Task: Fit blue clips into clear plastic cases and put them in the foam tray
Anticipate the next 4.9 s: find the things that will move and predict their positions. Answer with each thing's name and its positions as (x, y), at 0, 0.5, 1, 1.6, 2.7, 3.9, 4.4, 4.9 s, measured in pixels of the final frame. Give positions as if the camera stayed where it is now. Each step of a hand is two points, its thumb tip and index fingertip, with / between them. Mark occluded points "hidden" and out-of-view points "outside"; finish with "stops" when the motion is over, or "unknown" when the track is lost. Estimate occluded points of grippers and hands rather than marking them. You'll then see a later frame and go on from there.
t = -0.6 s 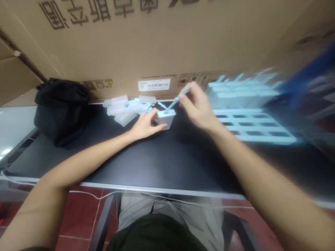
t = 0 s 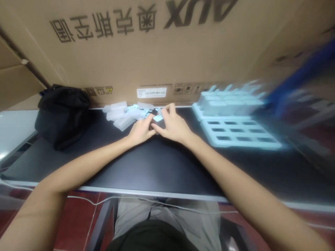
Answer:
clear plastic case with blue lid: (159, 122) (160, 122) (160, 123) (159, 122) (267, 114) (259, 115) (257, 116) (254, 118)
left hand: (156, 129)/(157, 120) (158, 131)/(157, 121) (156, 133)/(156, 124) (156, 135)/(156, 125) (159, 135)/(161, 136) (157, 133)/(158, 133) (155, 131)/(156, 129) (157, 134)/(160, 132)
right hand: (154, 125)/(160, 117) (154, 128)/(159, 118) (155, 130)/(159, 118) (154, 131)/(158, 118) (243, 118)/(282, 106) (237, 122)/(265, 112) (236, 122)/(262, 113) (237, 121)/(263, 110)

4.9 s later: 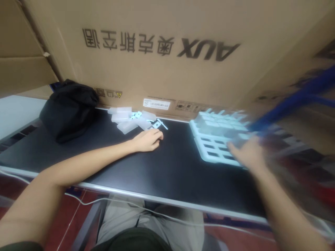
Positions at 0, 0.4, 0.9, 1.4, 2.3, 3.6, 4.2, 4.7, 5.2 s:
clear plastic case with blue lid: (241, 141) (241, 140) (241, 140) (248, 138) stops
clear plastic case: hidden hidden hidden hidden (144, 124) hidden hidden (159, 162) (141, 145)
light blue slotted lid: (156, 125) (158, 126) (158, 126) (158, 126) (158, 126) (162, 128) stops
light blue slotted lid: hidden hidden hidden (161, 145) (166, 140) stops
left hand: (158, 141)/(160, 140) (157, 139)/(158, 137) (159, 147)/(161, 148) (157, 147)/(164, 148) (161, 143)/(162, 141) (148, 126)/(147, 121) (150, 121)/(152, 121) (157, 161)/(157, 163) (153, 132)/(153, 130)
right hand: (227, 142)/(248, 136) (227, 142)/(248, 137) (226, 142)/(249, 135) (229, 131)/(237, 123) (170, 134)/(165, 124) (167, 135)/(162, 130) (167, 134)/(163, 131) (167, 133)/(166, 132) (170, 133)/(167, 131)

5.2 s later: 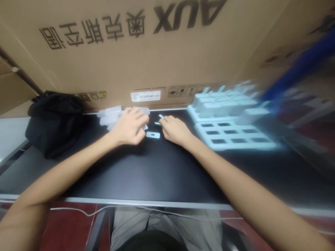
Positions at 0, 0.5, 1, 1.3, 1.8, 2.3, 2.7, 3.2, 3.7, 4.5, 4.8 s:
clear plastic case: (134, 147) (120, 136) (130, 145) (152, 143) (164, 135) (160, 149) (151, 149) (147, 141) (146, 139) (144, 140) (146, 142)
light blue slotted lid: (158, 123) (158, 125) (158, 126) (164, 120) (160, 125) (164, 119) (164, 122) (154, 136) (154, 136) (149, 138) (151, 141)
left hand: (143, 130)/(143, 128) (132, 122)/(127, 120) (149, 131)/(140, 133) (163, 146)/(152, 142) (163, 152)/(159, 150) (164, 158)/(166, 148) (159, 154)/(157, 147) (160, 158)/(152, 129) (158, 155)/(151, 123) (151, 141)/(156, 134) (153, 143)/(158, 136)
right hand: (164, 126)/(162, 125) (164, 127)/(162, 127) (164, 127)/(162, 126) (168, 122)/(164, 118) (162, 124)/(163, 123) (170, 120)/(168, 120) (165, 128)/(171, 125) (151, 140)/(154, 144) (150, 140)/(156, 149) (160, 124)/(162, 129) (167, 127)/(164, 125)

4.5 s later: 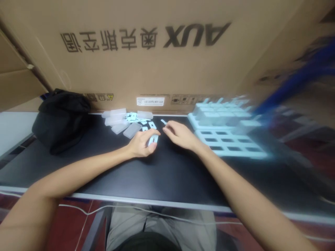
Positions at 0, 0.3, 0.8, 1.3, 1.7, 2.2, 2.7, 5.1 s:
clear plastic case: (149, 142) (151, 144) (150, 141) (150, 138) (153, 136) (156, 136) (158, 135) (228, 128)
light blue slotted lid: (153, 140) (153, 143) (153, 140) (152, 136) (155, 133) (160, 133) (162, 131) hidden
light blue stick clip: (165, 123) (164, 124) (166, 130) (172, 120) (171, 122) (170, 120) (162, 124) hidden
left hand: (156, 143)/(160, 136) (157, 144)/(161, 139) (159, 144)/(160, 136) (160, 141)/(157, 129) (157, 141)/(158, 123) (162, 144)/(162, 124) (161, 143)/(162, 124) (155, 141)/(159, 137)
right hand: (164, 128)/(165, 132) (169, 131)/(166, 129) (171, 136)/(168, 132) (164, 122)/(171, 122) (164, 122)/(172, 123) (162, 125)/(163, 127) (159, 135)/(162, 131) (226, 117)/(240, 116)

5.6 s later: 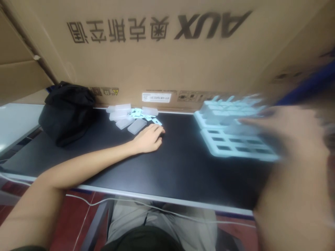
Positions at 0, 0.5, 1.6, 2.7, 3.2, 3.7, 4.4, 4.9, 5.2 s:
clear plastic case: (137, 126) (137, 126) (154, 130) (154, 133) (155, 135) (158, 139) stops
light blue slotted lid: hidden (160, 133) hidden (159, 131) (159, 133) (163, 137) (163, 139) stops
left hand: (160, 138)/(164, 134) (156, 136)/(163, 132) (159, 136)/(156, 126) (160, 140)/(164, 121) (162, 140)/(164, 129) (165, 148)/(164, 140) stops

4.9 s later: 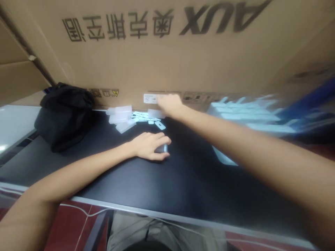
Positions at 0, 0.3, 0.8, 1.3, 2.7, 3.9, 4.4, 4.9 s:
clear plastic case: (161, 148) (162, 147) (161, 148) (169, 144) (237, 131) hidden hidden (236, 131)
light blue slotted lid: (166, 147) (167, 145) (166, 146) (172, 141) (239, 124) hidden hidden (238, 126)
light blue stick clip: hidden (143, 117) (138, 114) hidden (249, 115) hidden hidden hidden
left hand: (168, 156)/(167, 145) (169, 157)/(168, 146) (167, 161)/(166, 149) (166, 149)/(170, 141) (166, 143)/(164, 141) (165, 145)/(163, 145) (164, 145)/(162, 145) (160, 136)/(161, 128)
right hand: (160, 111)/(159, 102) (157, 112)/(152, 107) (146, 120)/(140, 117) unknown

